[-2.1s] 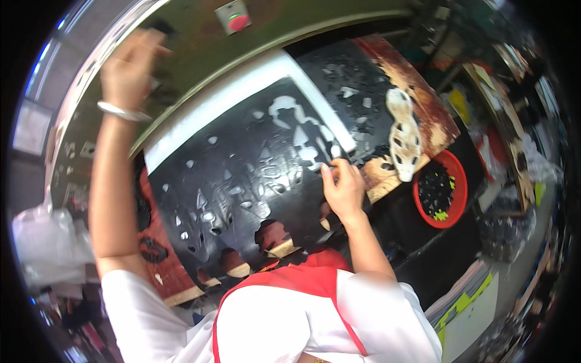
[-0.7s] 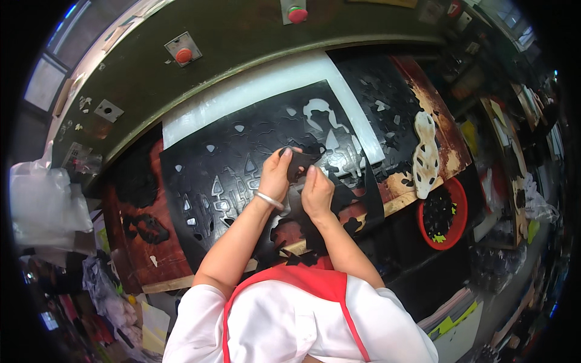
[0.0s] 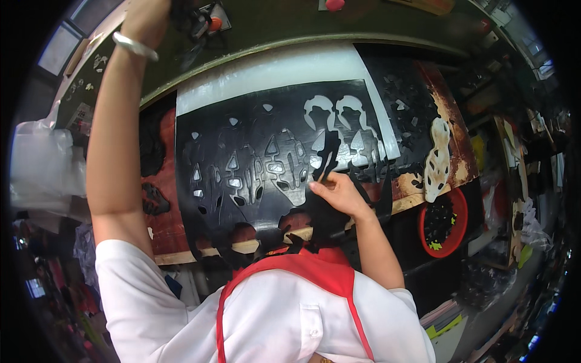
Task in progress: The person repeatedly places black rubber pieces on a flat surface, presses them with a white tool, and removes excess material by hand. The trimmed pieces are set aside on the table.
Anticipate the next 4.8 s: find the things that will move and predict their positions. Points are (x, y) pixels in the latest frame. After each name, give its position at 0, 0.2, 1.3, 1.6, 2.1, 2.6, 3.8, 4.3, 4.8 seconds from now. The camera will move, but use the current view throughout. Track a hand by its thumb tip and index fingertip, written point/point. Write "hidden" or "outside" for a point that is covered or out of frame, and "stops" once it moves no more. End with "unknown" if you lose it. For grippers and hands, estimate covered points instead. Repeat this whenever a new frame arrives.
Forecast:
black rubber sheet with cut-outs: (277, 168) (281, 160) (272, 161) (271, 165) (260, 166) (266, 164) (238, 166) (260, 159) (266, 159)
bunch of black cut rubber pieces: (191, 25) (260, 121) (149, 41) (200, 140) (229, 162) (224, 150) (182, 168) (205, 163) (212, 163)
left hand: outside (295, 168)/(301, 155) (115, 4)/(128, 4) (236, 170)/(240, 156) (225, 156)/(236, 157) (203, 128)/(212, 132) (174, 164)/(185, 162) (208, 172)/(216, 168) (214, 175)/(220, 171)
right hand: (313, 181)/(313, 189) (320, 163)/(312, 194) (290, 182)/(291, 190) (277, 195)/(278, 200) (277, 195)/(286, 189) (244, 198)/(247, 207) (219, 216)/(228, 209) (218, 176)/(228, 185) (226, 177)/(229, 184)

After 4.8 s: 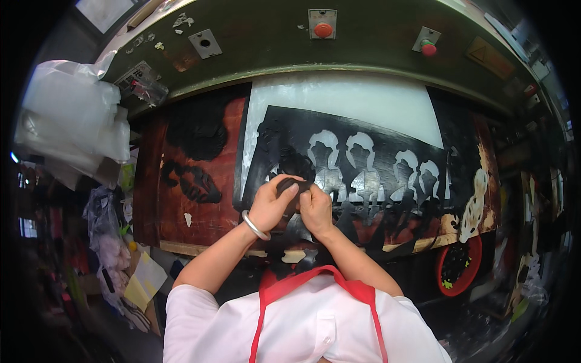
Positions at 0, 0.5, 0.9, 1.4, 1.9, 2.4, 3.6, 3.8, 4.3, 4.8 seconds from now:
black rubber sheet with cut-outs: (343, 180) (345, 182) (348, 183) (350, 184) (349, 184) (348, 184) (355, 191) (361, 182) (322, 195) (368, 249)
bunch of black cut rubber pieces: (295, 172) (293, 170) (298, 171) (299, 171) (297, 169) (153, 72) (185, 177) (189, 180) hidden hidden
left hand: (293, 185)/(297, 182) (291, 178)/(291, 180) (302, 181)/(301, 183) (304, 179)/(305, 186) (300, 176)/(299, 181) (106, 60)/(126, 52) (226, 200)/(220, 184) (249, 222)/(241, 208) (259, 217)/(257, 211) (373, 228)/(372, 212)
right hand: (301, 188)/(300, 196) (300, 189)/(301, 197) (300, 191)/(304, 197) (308, 187)/(308, 196) (309, 186)/(309, 196) (307, 195)/(310, 202) (412, 201)/(413, 208) (442, 212)/(450, 212) (435, 255)/(431, 257) outside/(394, 361)

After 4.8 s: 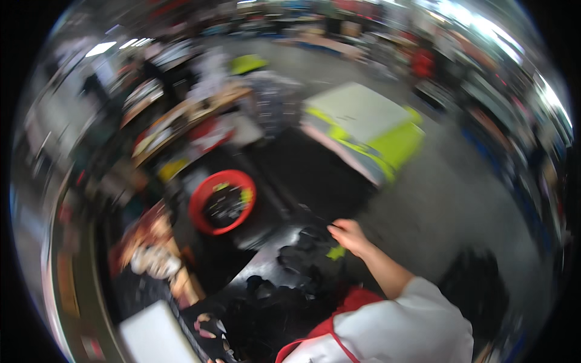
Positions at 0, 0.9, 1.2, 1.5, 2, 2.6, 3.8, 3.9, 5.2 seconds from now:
black rubber sheet with cut-outs: (268, 295) (517, 276) (468, 304) (468, 304) (468, 304) (468, 304) (468, 304) (468, 304) hidden
smooth black rubber sheet: (313, 172) (313, 172) (313, 172) (313, 172) (313, 172) (306, 192) (323, 163) (323, 163) (348, 215)
left hand: (221, 359)/(216, 356) (503, 202)/(501, 200) (427, 232)/(425, 229) (307, 230)/(309, 233) (303, 253)/(305, 255) (307, 239)/(300, 244) (312, 171)/(307, 184) (313, 171)/(308, 184) (292, 308)/(266, 304)

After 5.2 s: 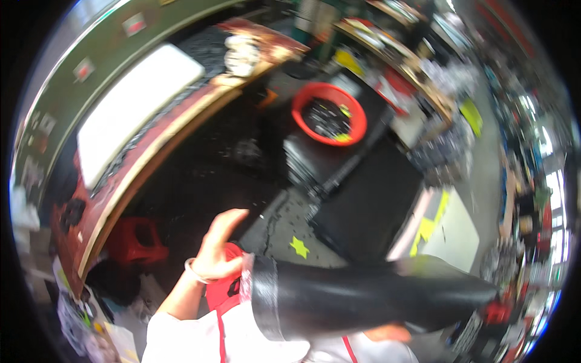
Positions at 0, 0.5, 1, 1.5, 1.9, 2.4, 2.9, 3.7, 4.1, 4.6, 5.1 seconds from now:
smooth black rubber sheet: (363, 295) (142, 80) (145, 128) (139, 109) (139, 101) (142, 104) (139, 113) (149, 110) stops
white cutting die: (241, 54) (241, 54) (241, 54) (244, 52) (243, 54) (227, 50) (138, 75) (100, 124) stops
red-brown sliding table with white cutting board: (150, 118) (150, 118) (150, 118) (150, 118) (150, 118) (150, 118) (150, 118) (102, 119) (107, 114) (107, 118) (123, 129)
left hand: (245, 251)/(243, 219) (127, 201)/(134, 197) (99, 199)/(105, 199) (128, 145)/(119, 135) (117, 136)/(111, 127) (107, 133)/(105, 127) (108, 170)/(98, 165) (98, 160)/(94, 151) (97, 156)/(96, 154) (97, 152)/(97, 152) (92, 139)/(90, 139)
right hand: (368, 284)/(383, 261) (83, 65)/(87, 60) (217, 84)/(224, 83) (240, 73)/(251, 56) (243, 78)/(256, 56) (249, 45)/(227, 54) (141, 91)/(150, 78) (116, 104)/(124, 84) (135, 31)/(157, 14) (141, 98)/(143, 95) (134, 86)/(134, 86)

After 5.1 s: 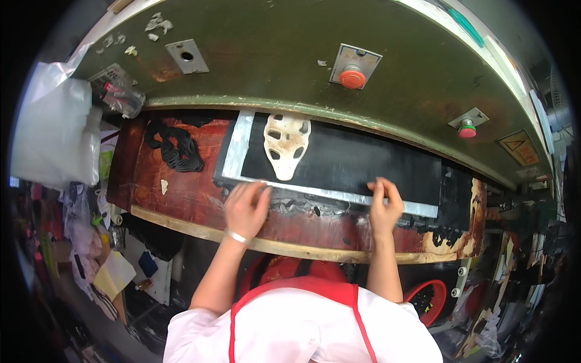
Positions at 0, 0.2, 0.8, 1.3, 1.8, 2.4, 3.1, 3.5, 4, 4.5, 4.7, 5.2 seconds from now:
white cutting die: (287, 138) (285, 143) (282, 175) (352, 188) (326, 156) (328, 135) (328, 135) (328, 135) (319, 164) (320, 181) (352, 187) (368, 195)
red-brown sliding table with white cutting board: (313, 186) (313, 186) (313, 186) (313, 186) (313, 186) (325, 169) (316, 165) (315, 200) stops
left hand: (267, 189)/(265, 183) (304, 183)/(300, 174) (251, 219)/(244, 204) (256, 226)/(250, 205) (254, 196)/(250, 173) (249, 163)/(245, 146) (261, 181)/(258, 182) (272, 204)/(271, 201) (330, 217)/(327, 214) (276, 232)/(277, 211) (274, 240)/(276, 218) (273, 233)/(275, 210)
right hand: (377, 186)/(376, 181) (340, 182)/(345, 172) (264, 228)/(288, 189) (333, 247)/(374, 205) (312, 196)/(341, 164) (461, 139)/(485, 145) (375, 200)/(376, 200) (395, 201)/(392, 202) (361, 216)/(366, 210) (302, 227)/(332, 193) (347, 236)/(375, 200) (355, 242)/(383, 217)

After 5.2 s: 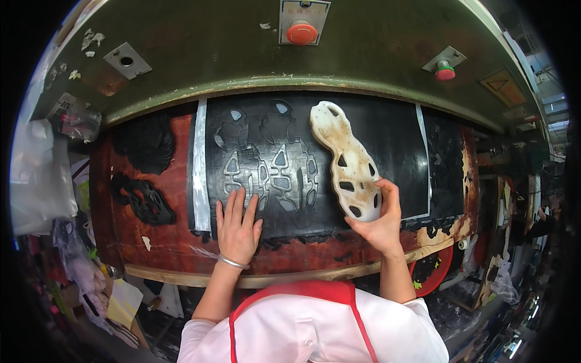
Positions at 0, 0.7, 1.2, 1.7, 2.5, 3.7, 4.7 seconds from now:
white cutting die: (349, 161) (332, 112) (332, 112) (332, 112) (400, 177) hidden (371, 131)
red-brown sliding table with white cutting board: (295, 181) (297, 153) (295, 143) (299, 158) (302, 193) (300, 140) (346, 167)
left hand: (258, 221)/(254, 196) (246, 184)/(242, 167) (251, 175)/(250, 172) (261, 221)/(257, 223) (254, 238)/(252, 215) (248, 161)/(248, 156) (256, 234)/(254, 228)
right hand: (345, 213)/(370, 181) (413, 63)/(457, 73) (386, 131)/(417, 125) (371, 158)/(381, 144) (386, 225)/(417, 199) (403, 71)/(448, 82) (357, 169)/(391, 144)

